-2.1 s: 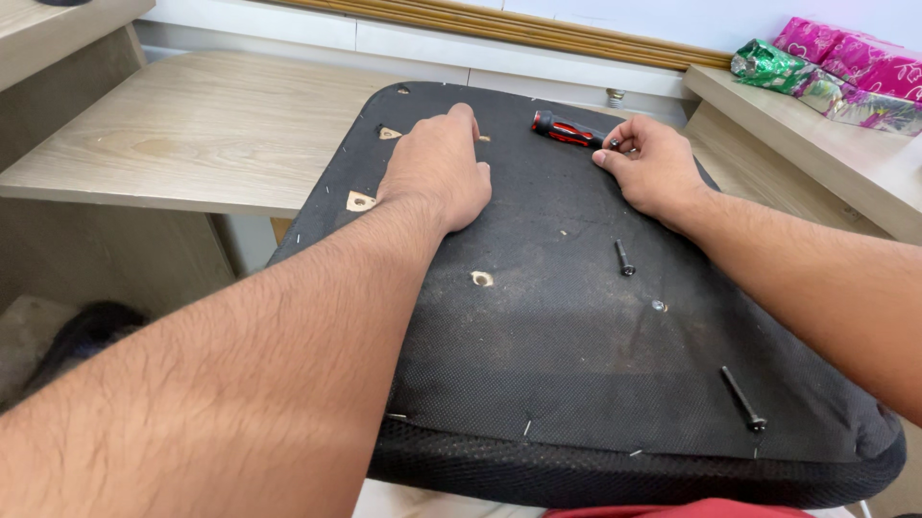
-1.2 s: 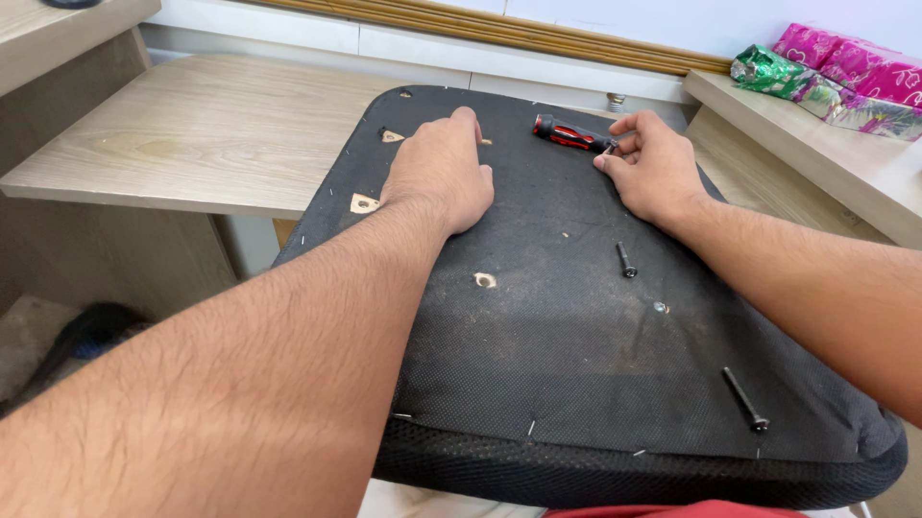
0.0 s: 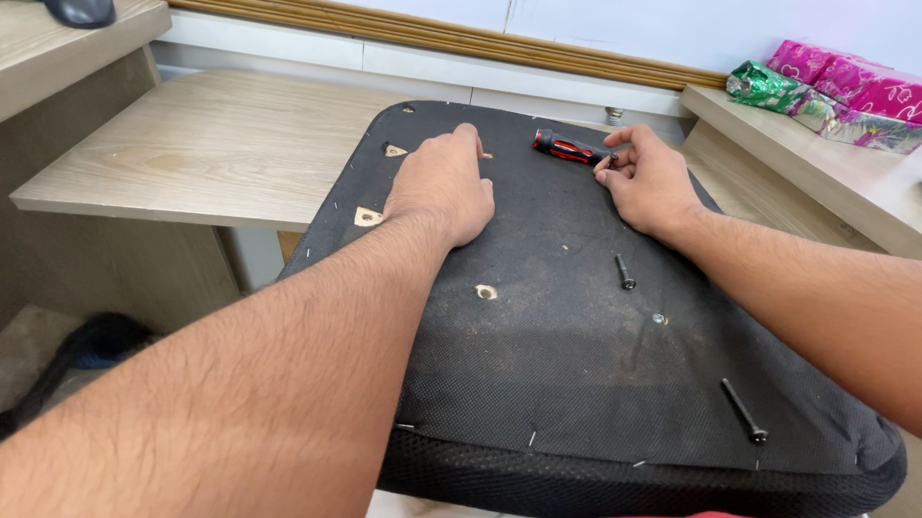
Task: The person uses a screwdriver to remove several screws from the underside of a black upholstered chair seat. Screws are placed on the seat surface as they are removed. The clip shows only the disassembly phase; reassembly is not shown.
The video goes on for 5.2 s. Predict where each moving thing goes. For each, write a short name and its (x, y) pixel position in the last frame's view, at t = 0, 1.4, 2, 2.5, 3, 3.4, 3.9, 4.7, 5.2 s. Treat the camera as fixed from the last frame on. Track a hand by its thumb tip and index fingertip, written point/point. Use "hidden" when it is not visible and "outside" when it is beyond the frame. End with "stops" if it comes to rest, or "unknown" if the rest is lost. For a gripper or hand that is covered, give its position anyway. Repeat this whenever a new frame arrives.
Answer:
red and black screwdriver: (586, 154) (586, 154) (586, 154) (586, 154) (586, 154) (586, 154) (590, 156) (642, 141) (826, 140)
short black screw: (609, 163) (606, 162) (599, 164) (622, 148) (657, 185) (604, 202) stops
black upholstered chair seat: (571, 283) (571, 283) (571, 283) (571, 283) (571, 283) (571, 283) (573, 284) (568, 299) (545, 307)
left hand: (482, 185)/(469, 158) (480, 183)/(471, 158) (481, 183)/(469, 160) (481, 185)/(469, 162) (495, 188)/(483, 160) (491, 152)/(456, 141) (417, 160)/(335, 147) (634, 255)/(611, 193) (608, 264)/(617, 237)
right hand: (601, 171)/(611, 145) (600, 176)/(620, 146) (604, 176)/(619, 138) (618, 152)/(635, 133) (675, 149)/(671, 154) (623, 182)/(623, 172) (638, 183)/(638, 158) (692, 161)/(680, 176) (749, 164)/(746, 163)

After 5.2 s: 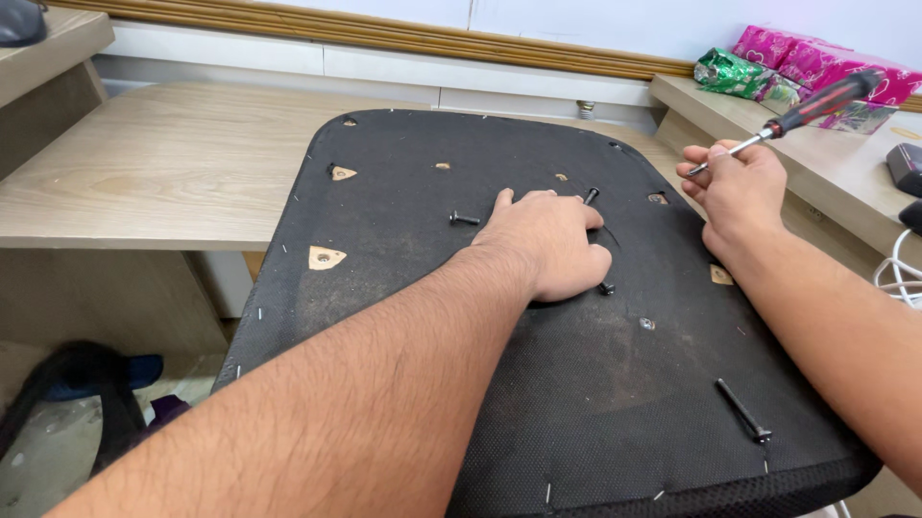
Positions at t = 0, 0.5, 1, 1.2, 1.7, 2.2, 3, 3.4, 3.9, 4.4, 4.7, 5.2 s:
red and black screwdriver: (789, 121) (780, 132) (754, 112) (734, 113) (726, 112) (697, 105) (688, 102) (679, 101) (687, 104) (718, 82) (578, 109) (516, 139)
left hand: (588, 254)/(595, 226) (590, 248)/(589, 234) (588, 249)/(588, 236) (583, 250)/(585, 234) (577, 253)/(582, 233) (576, 249)/(579, 232) (578, 249)/(579, 230) (577, 249)/(577, 228) (577, 249)/(576, 229) (599, 210)/(555, 184) (630, 187)/(552, 72) (579, 158)/(543, 142)
right hand: (717, 147)/(714, 146) (700, 172)/(705, 157) (682, 162)/(689, 151) (674, 167)/(677, 156) (667, 165)/(669, 169) (654, 165)/(665, 170) (655, 165)/(663, 154) (661, 172)/(666, 161) (660, 173)/(667, 165) (656, 145)/(657, 136) (610, 168)/(599, 170) (640, 168)/(634, 158)

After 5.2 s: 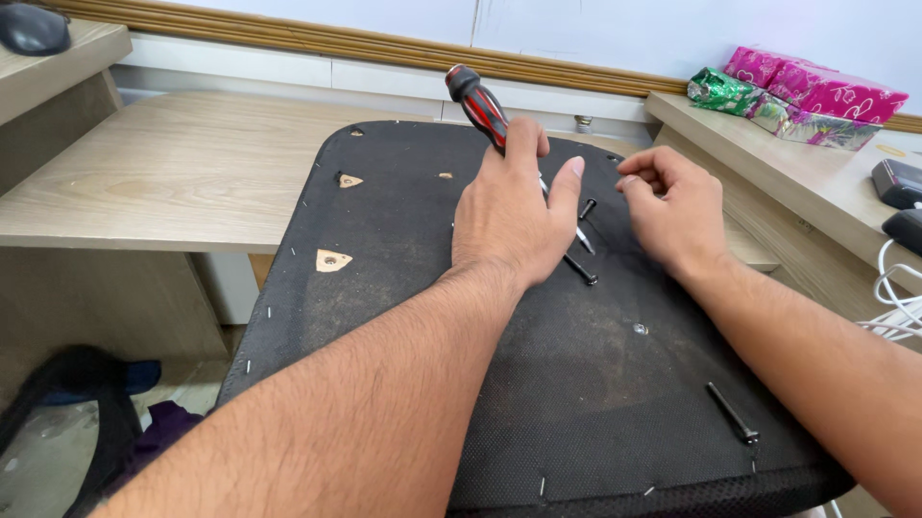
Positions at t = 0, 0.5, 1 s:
red and black screwdriver: (511, 148) (520, 164) (518, 171)
left hand: (572, 167)/(538, 152) (560, 215)/(544, 182) (553, 225)/(539, 186)
right hand: (630, 178)/(624, 168) (643, 202)/(652, 196) (649, 197)/(653, 187)

